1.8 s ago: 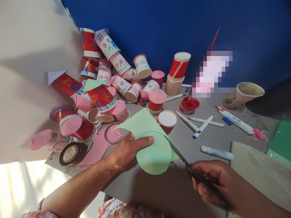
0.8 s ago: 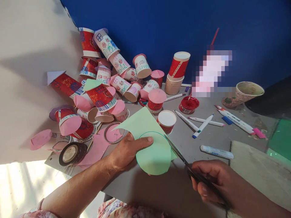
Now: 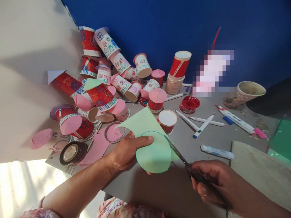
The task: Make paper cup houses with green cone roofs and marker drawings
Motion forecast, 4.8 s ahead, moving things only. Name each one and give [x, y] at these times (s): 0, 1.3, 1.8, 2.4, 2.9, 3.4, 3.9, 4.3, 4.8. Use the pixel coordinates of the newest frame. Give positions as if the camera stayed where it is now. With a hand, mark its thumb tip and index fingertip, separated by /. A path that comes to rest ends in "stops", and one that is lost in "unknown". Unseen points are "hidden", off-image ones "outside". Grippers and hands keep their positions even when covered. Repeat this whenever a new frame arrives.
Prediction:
light green paper circle: [153, 150] [153, 154] [152, 156] [151, 156] [151, 159] [152, 162] [151, 162] [150, 157] [150, 161]
black-handled scissors: [190, 168] [189, 170] [190, 172] [192, 173] stops
left hand: [156, 138]/[159, 143] [158, 142]/[160, 142] [156, 144]/[160, 146] [156, 144]/[159, 145] [158, 147]/[160, 149] [158, 151]/[160, 153] [157, 153]/[154, 160] [157, 143]/[158, 148] [158, 147]/[158, 153]
right hand: [185, 185]/[201, 193] [186, 186]/[207, 192] [185, 187]/[207, 194] [189, 190]/[211, 192] [192, 192]/[210, 194] [194, 193]/[214, 194] [188, 189]/[214, 191] [189, 185]/[214, 188] [190, 189]/[213, 189]

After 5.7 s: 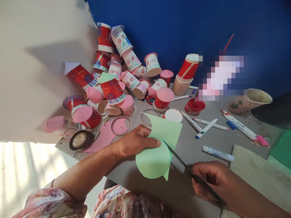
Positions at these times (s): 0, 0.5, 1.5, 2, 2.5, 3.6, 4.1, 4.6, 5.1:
light green paper circle: [153, 157] [152, 159] [150, 165] [151, 164] [150, 165] [149, 166] [151, 153] [151, 154] [151, 156]
black-handled scissors: [190, 171] [189, 173] [190, 176] [190, 176] [190, 177] [190, 178] [189, 171] stops
left hand: [163, 144]/[161, 150] [164, 147]/[161, 154] [164, 154]/[159, 159] [163, 153]/[161, 158] [164, 153]/[162, 158] [163, 156]/[158, 161] [165, 144]/[159, 150] [163, 144]/[157, 152] [164, 146]/[159, 152]
right hand: [187, 182]/[209, 187] [186, 185]/[208, 188] [190, 191]/[210, 192] [191, 190]/[209, 191] [187, 190]/[210, 193] [187, 190]/[212, 191] [186, 185]/[208, 188] [189, 186]/[208, 188] [189, 186]/[207, 190]

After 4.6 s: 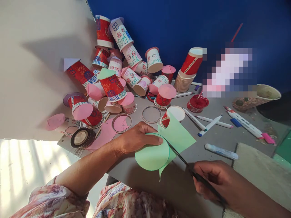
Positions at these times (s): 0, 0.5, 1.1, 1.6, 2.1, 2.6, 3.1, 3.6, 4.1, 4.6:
light green paper circle: [152, 152] [152, 153] [151, 156] [152, 156] [152, 156] [151, 158] [151, 161] [153, 155] [152, 159] [153, 160]
left hand: [165, 142]/[159, 149] [166, 143]/[160, 150] [167, 148]/[150, 151] [166, 148]/[156, 153] [165, 145]/[158, 151] [165, 148]/[156, 153] [166, 151]/[154, 156] [165, 144]/[160, 149] [166, 150]/[162, 154] [166, 151]/[161, 155]

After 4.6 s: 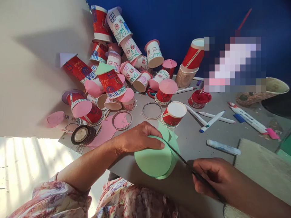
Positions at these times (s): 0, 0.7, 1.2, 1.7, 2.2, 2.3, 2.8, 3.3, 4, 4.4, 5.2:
light green paper circle: [153, 157] [152, 161] [152, 161] [153, 161] [154, 156] [154, 156] [156, 152] [163, 137] [167, 190] [136, 155] [130, 192]
black-handled scissors: [191, 168] [190, 170] [190, 170] [191, 170] [191, 167] [191, 167] [192, 161] [198, 150] [190, 151] [189, 151] [187, 151]
light green paper offcut: hidden hidden hidden hidden hidden hidden [177, 157] [177, 157] [177, 157] [149, 132] outside
left hand: [166, 147]/[162, 152] [166, 153]/[158, 156] [166, 154]/[157, 156] [166, 152]/[158, 156] [168, 147]/[165, 150] [168, 146]/[165, 150] [168, 140]/[165, 145] [164, 125]/[167, 132] [171, 176]/[178, 169] [140, 151]/[144, 149] [122, 181]/[127, 182]
right hand: [191, 180]/[208, 184] [191, 182]/[209, 187] [187, 182]/[206, 189] [187, 178]/[208, 189] [191, 185]/[209, 186] [191, 184]/[209, 186] [188, 172]/[203, 182] [188, 158]/[199, 165] [187, 156]/[199, 161] [185, 156]/[197, 160] [187, 156]/[194, 155]

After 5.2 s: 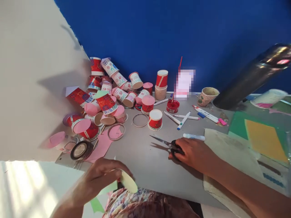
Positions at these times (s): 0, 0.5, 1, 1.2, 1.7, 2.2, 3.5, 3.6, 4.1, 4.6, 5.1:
light green paper circle: [128, 181] [127, 158] [149, 142] [166, 134] [167, 141] [171, 137] [170, 142] [169, 142] [170, 141] [168, 141] [167, 142]
black-handled scissors: [170, 146] [167, 144] [170, 142] [179, 147] [177, 147] [175, 146] stops
left hand: [121, 171]/[125, 176] [126, 151]/[125, 163] [151, 140]/[148, 145] [169, 128]/[171, 131] [169, 134]/[170, 140] [173, 140]/[170, 140] [175, 143]/[170, 148] [176, 144]/[170, 150] [175, 145]/[168, 149] [173, 149]/[171, 151] [166, 149]/[168, 150]
right hand: [173, 151]/[177, 149] [169, 153]/[175, 150] [170, 149]/[173, 143] [175, 151]/[177, 147] [170, 145]/[169, 140] [174, 139]/[177, 140] [171, 143]/[178, 148] [171, 143]/[178, 149] [170, 146]/[174, 149] [169, 145]/[174, 149] [167, 147]/[173, 149]

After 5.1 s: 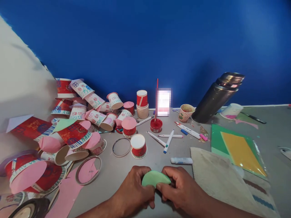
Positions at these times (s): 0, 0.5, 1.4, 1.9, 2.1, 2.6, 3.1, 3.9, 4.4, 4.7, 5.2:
light green paper circle: [156, 179] [158, 179] [155, 170] [159, 171] [155, 166] [132, 160] [122, 159] [132, 168] [130, 172] [130, 173] [130, 176]
black-handled scissors: [164, 194] [164, 194] [164, 194] [164, 194] [164, 194] [160, 182] [157, 184] [157, 193] [157, 195] [156, 196] [157, 198]
left hand: [156, 192]/[158, 192] [155, 192]/[157, 191] [157, 179]/[154, 182] [154, 170]/[153, 177] [153, 169]/[151, 176] [126, 162]/[126, 171] [113, 166]/[112, 175] [125, 171]/[122, 180] [127, 172]/[129, 177] [130, 172]/[133, 182] [128, 175]/[135, 178]
right hand: [157, 187]/[164, 188] [166, 193]/[158, 180] [168, 172]/[165, 163] [173, 168]/[168, 171] [169, 165]/[168, 161] [169, 188]/[173, 190] [163, 211]/[167, 199] [157, 213]/[167, 210] [158, 214]/[169, 216] [159, 211]/[170, 217] [163, 215]/outside

